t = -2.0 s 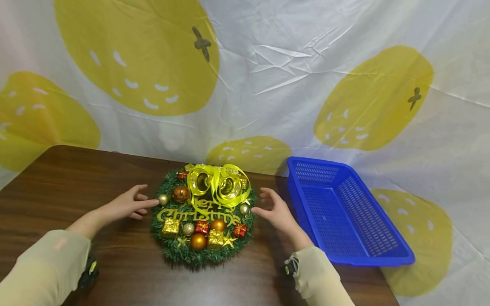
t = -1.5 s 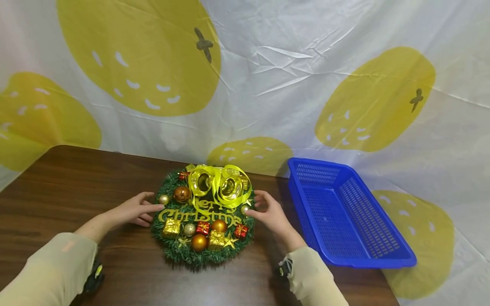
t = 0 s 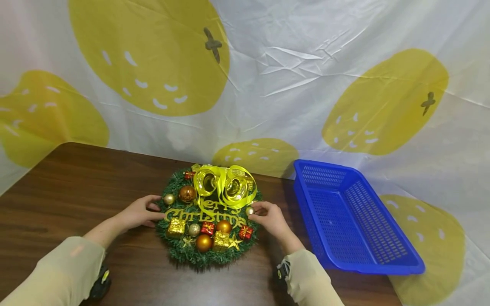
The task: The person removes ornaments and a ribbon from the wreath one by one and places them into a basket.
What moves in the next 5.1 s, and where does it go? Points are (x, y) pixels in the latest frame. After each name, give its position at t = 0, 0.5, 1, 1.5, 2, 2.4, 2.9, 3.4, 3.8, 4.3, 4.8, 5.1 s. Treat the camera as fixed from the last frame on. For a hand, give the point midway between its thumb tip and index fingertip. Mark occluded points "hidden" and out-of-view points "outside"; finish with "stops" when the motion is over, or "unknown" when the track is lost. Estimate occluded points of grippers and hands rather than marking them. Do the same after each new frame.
small shiny gold ball ornament: (250, 211) (251, 209) (255, 204) (259, 200) (262, 196) (266, 190) (278, 182) (290, 176) (303, 172) (327, 174) (338, 184) (336, 190)
right hand: (251, 208) (252, 207) (256, 201) (259, 198) (262, 194) (266, 188) (277, 179) (288, 174) (300, 171) (322, 172) (331, 182) (332, 187)

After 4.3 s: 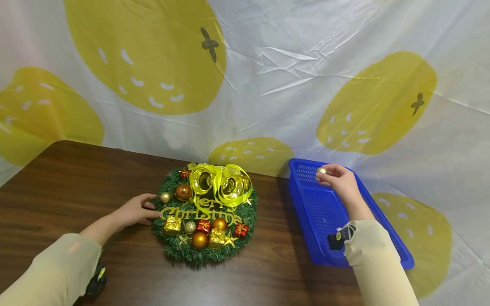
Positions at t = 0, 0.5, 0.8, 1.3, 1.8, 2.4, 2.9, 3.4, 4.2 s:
small shiny gold ball ornament: (322, 173) (331, 182) (330, 189) (332, 194) (312, 210) stops
right hand: (316, 171) (325, 181) (326, 186) (327, 192) (326, 186) (308, 173) (286, 174) (259, 187) (234, 205)

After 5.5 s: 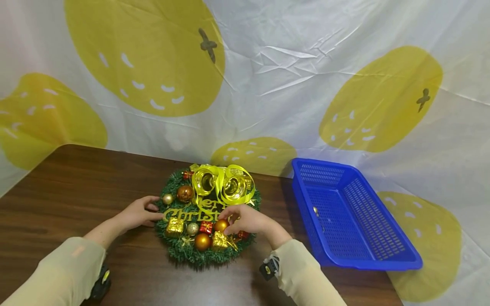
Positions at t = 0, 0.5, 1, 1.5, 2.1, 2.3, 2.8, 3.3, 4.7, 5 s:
matte orange ball ornament: (221, 226) (225, 223) (227, 221) (231, 215) (238, 208) (242, 204) (250, 196) (264, 189) (328, 172) (339, 175)
right hand: (225, 222) (227, 217) (228, 214) (232, 209) (241, 201) (244, 198) (253, 190) (266, 183) (328, 168) (338, 171)

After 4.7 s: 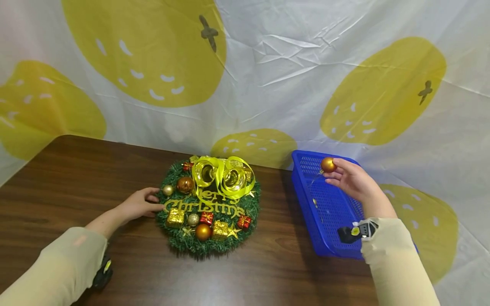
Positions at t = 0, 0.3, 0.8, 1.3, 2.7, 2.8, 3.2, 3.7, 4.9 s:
matte orange ball ornament: (328, 165) (339, 168) (344, 176) (341, 184) (325, 214) stops
right hand: (328, 162) (339, 164) (344, 171) (340, 179) (307, 171) (302, 172) (280, 177) (252, 188) (211, 202)

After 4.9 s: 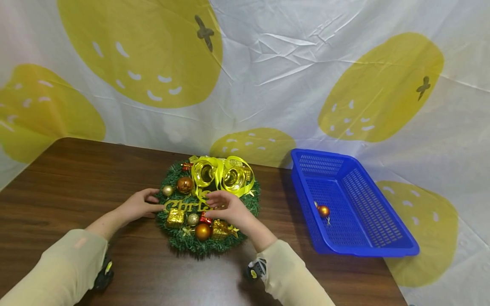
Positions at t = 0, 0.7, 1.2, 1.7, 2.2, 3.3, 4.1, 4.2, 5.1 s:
glittery gold ball ornament: (193, 219) (193, 219) (192, 219) (195, 212) (202, 206) (225, 191) (247, 183) (249, 182) (277, 172)
right hand: (210, 202) (197, 208) (195, 214) (198, 207) (204, 201) (228, 186) (249, 177) (252, 176) (280, 166)

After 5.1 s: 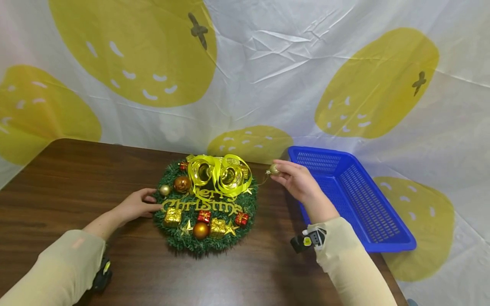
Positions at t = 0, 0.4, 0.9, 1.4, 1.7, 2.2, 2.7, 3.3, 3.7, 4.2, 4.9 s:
glittery gold ball ornament: (274, 170) (295, 166) (316, 164) (331, 171) (331, 178) (331, 183) hidden hidden hidden hidden hidden
right hand: (277, 164) (297, 161) (317, 160) (329, 166) (329, 172) (328, 177) (323, 171) (287, 166) (267, 171) (241, 182) (219, 199)

